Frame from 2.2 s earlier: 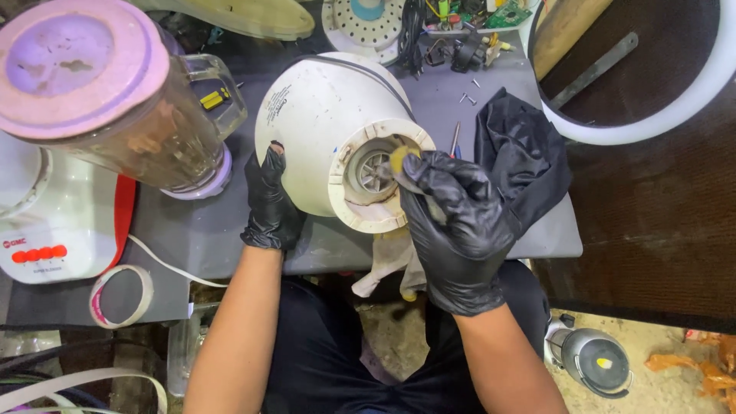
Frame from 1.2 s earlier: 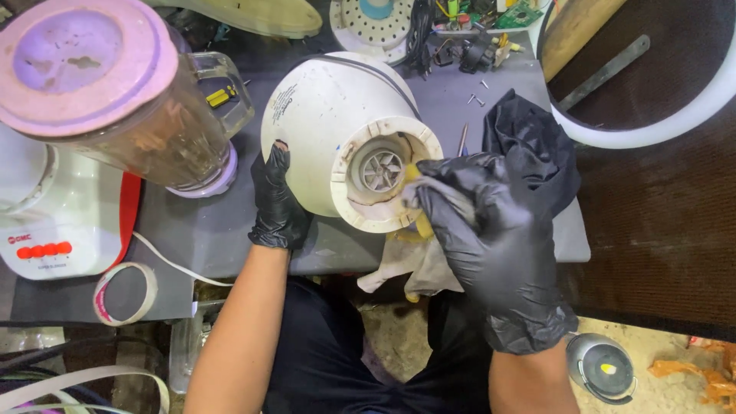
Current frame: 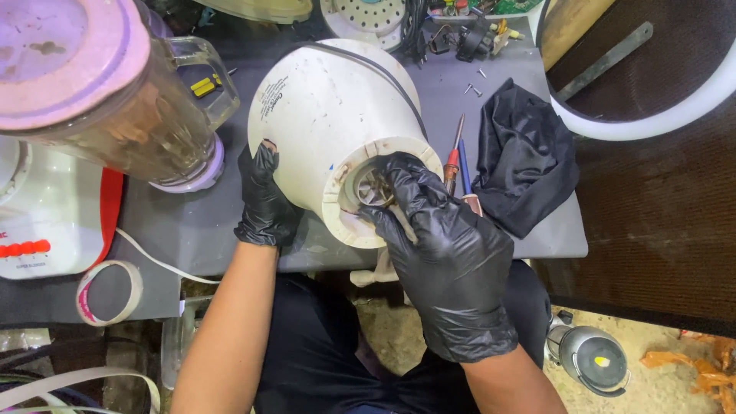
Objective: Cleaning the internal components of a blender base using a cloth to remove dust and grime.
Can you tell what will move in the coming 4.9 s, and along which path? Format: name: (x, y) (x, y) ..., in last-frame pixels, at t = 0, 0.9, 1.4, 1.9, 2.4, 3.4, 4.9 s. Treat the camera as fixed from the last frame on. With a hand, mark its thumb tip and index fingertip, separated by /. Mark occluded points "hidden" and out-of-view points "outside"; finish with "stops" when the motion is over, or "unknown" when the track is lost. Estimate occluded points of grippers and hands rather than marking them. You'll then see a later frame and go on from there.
grey and yellow cleaning cloth: (388, 259) (386, 265) (431, 240) (404, 248) (397, 277) (385, 294) (382, 268)
left hand: (269, 138)/(278, 116) (273, 139)/(279, 114) (272, 140)/(280, 109) (270, 136)/(276, 106) (278, 138)/(282, 124) (267, 143)/(285, 140) (279, 123)/(275, 105)
right hand: (382, 200)/(394, 168) (371, 205)/(393, 176) (497, 185)/(508, 148) (399, 195)/(406, 173) (381, 248)/(400, 205) (435, 236)/(440, 231) (379, 224)/(380, 168)

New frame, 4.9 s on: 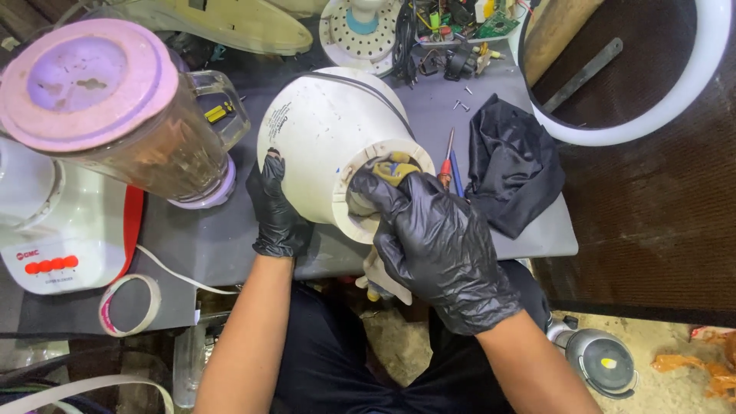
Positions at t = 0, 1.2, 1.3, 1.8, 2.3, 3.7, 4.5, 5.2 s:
grey and yellow cleaning cloth: (379, 267) (358, 210) (356, 209) (363, 222) (374, 225) (380, 246) (365, 219) (367, 226)
left hand: (283, 142)/(279, 128) (272, 160)/(280, 139) (270, 160)/(279, 139) (274, 158)/(284, 139) (273, 158)/(287, 141) (265, 146)/(283, 144) (267, 153)/(272, 140) (267, 146)/(283, 134)
right hand: (375, 228)/(374, 177) (381, 242)/(359, 163) (382, 244)/(356, 167) (379, 248)/(378, 175) (398, 252)/(391, 182) (378, 243)/(375, 218) (386, 252)/(375, 239) (389, 247)/(360, 210)

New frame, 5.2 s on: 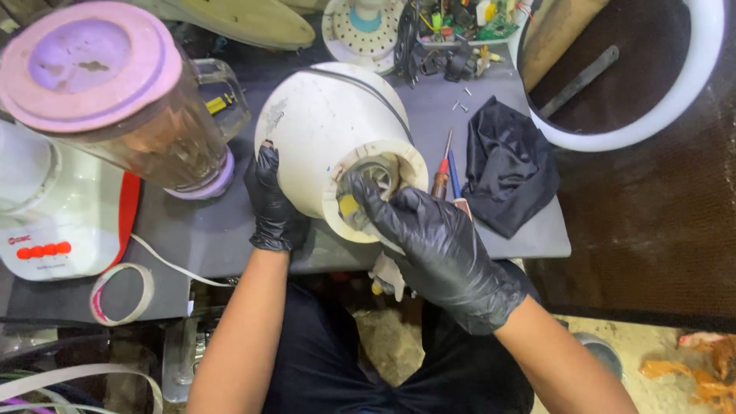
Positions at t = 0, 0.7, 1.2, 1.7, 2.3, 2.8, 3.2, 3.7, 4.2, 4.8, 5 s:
grey and yellow cleaning cloth: (366, 219) (356, 209) (379, 212) (380, 195) (393, 188) (395, 193) (399, 190) (388, 214) (373, 206) (388, 237) (415, 234)
left hand: (268, 138)/(285, 127) (264, 147)/(282, 135) (272, 137)/(285, 126) (284, 135)/(288, 127) (286, 143)/(289, 128) (290, 133)/(291, 126) (286, 134)/(291, 124) (272, 141)/(288, 123) (273, 143)/(290, 124) stops
right hand: (387, 240)/(360, 202) (355, 247)/(333, 207) (379, 226)/(407, 164) (389, 206)/(406, 139) (397, 218)/(431, 148) (396, 211)/(436, 134) (395, 211)/(443, 130) (395, 239)/(413, 146) (376, 237)/(393, 162) (403, 223)/(421, 155) (435, 219)/(433, 143)

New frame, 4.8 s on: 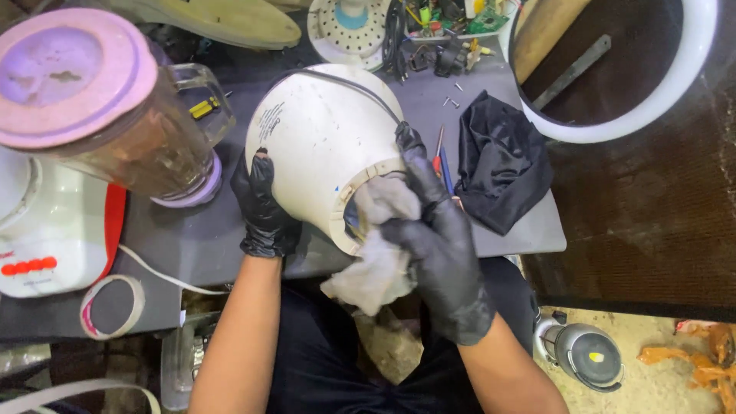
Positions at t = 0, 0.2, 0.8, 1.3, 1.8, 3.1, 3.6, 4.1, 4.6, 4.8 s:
grey and yellow cleaning cloth: (377, 244) (405, 241) (415, 221) (344, 208) (356, 218) (361, 220) (356, 219) (361, 228) (360, 220) (378, 213)
left hand: (262, 157)/(272, 139) (262, 155)/(271, 133) (267, 140)/(271, 123) (253, 157)/(261, 139) (263, 165)/(259, 144) (272, 145)/(275, 135) (254, 139)/(272, 130) (254, 150)/(268, 135) (264, 149)/(264, 133) (249, 142)/(265, 129)
right hand: (392, 229)/(409, 159) (423, 225)/(420, 146) (423, 206)/(449, 149) (352, 241)/(355, 157) (373, 258)/(376, 179) (352, 256)/(343, 166) (380, 245)/(362, 171) (483, 281)/(452, 281) (382, 250)/(389, 208) (413, 227)/(415, 209)

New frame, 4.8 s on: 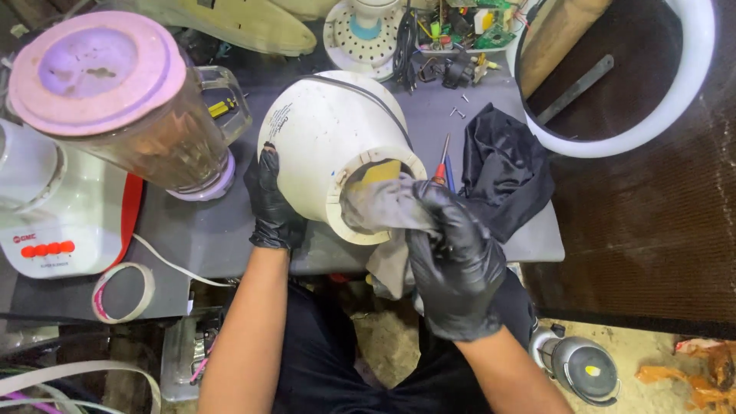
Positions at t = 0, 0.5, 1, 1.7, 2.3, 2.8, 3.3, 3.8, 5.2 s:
grey and yellow cleaning cloth: (386, 214) (373, 219) (368, 206) (374, 219) (382, 204) (380, 204) (370, 227) (353, 244) (394, 200)
left hand: (266, 143)/(282, 131) (269, 150)/(281, 132) (266, 143)/(282, 133) (270, 160)/(281, 141) (273, 151)/(282, 136) (276, 145)/(286, 133) (273, 140)/(285, 130) (268, 135)/(292, 131) (271, 155)/(282, 134)
right hand: (419, 229)/(421, 212) (401, 240)/(393, 208) (400, 218)/(415, 186) (394, 225)/(403, 187) (394, 226)/(403, 169) (377, 249)/(394, 225) (384, 265)/(415, 259) (362, 250)/(359, 231) (392, 234)/(396, 204)

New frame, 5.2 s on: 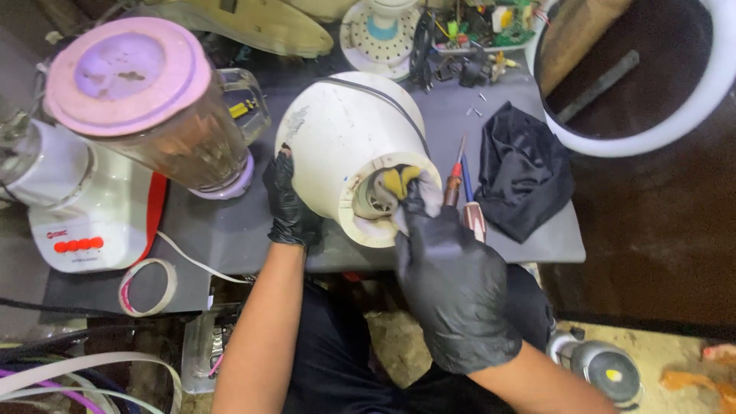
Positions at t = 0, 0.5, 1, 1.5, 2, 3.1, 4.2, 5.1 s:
grey and yellow cleaning cloth: (407, 195) (405, 193) (402, 198) (406, 200) (408, 202) (385, 246) (426, 251) (438, 233)
left hand: (286, 151)/(297, 131) (293, 141)/(299, 131) (290, 137)/(298, 129) (300, 152)/(302, 137) (290, 156)/(298, 133) (291, 156)/(303, 137) (279, 145)/(295, 122) (285, 135)/(306, 118)
right hand: (405, 229)/(410, 199) (401, 238)/(418, 187) (390, 240)/(405, 195) (392, 233)/(430, 187) (392, 231)/(423, 188) (375, 256)/(399, 258) (437, 227)/(424, 238) (413, 239)/(426, 200)

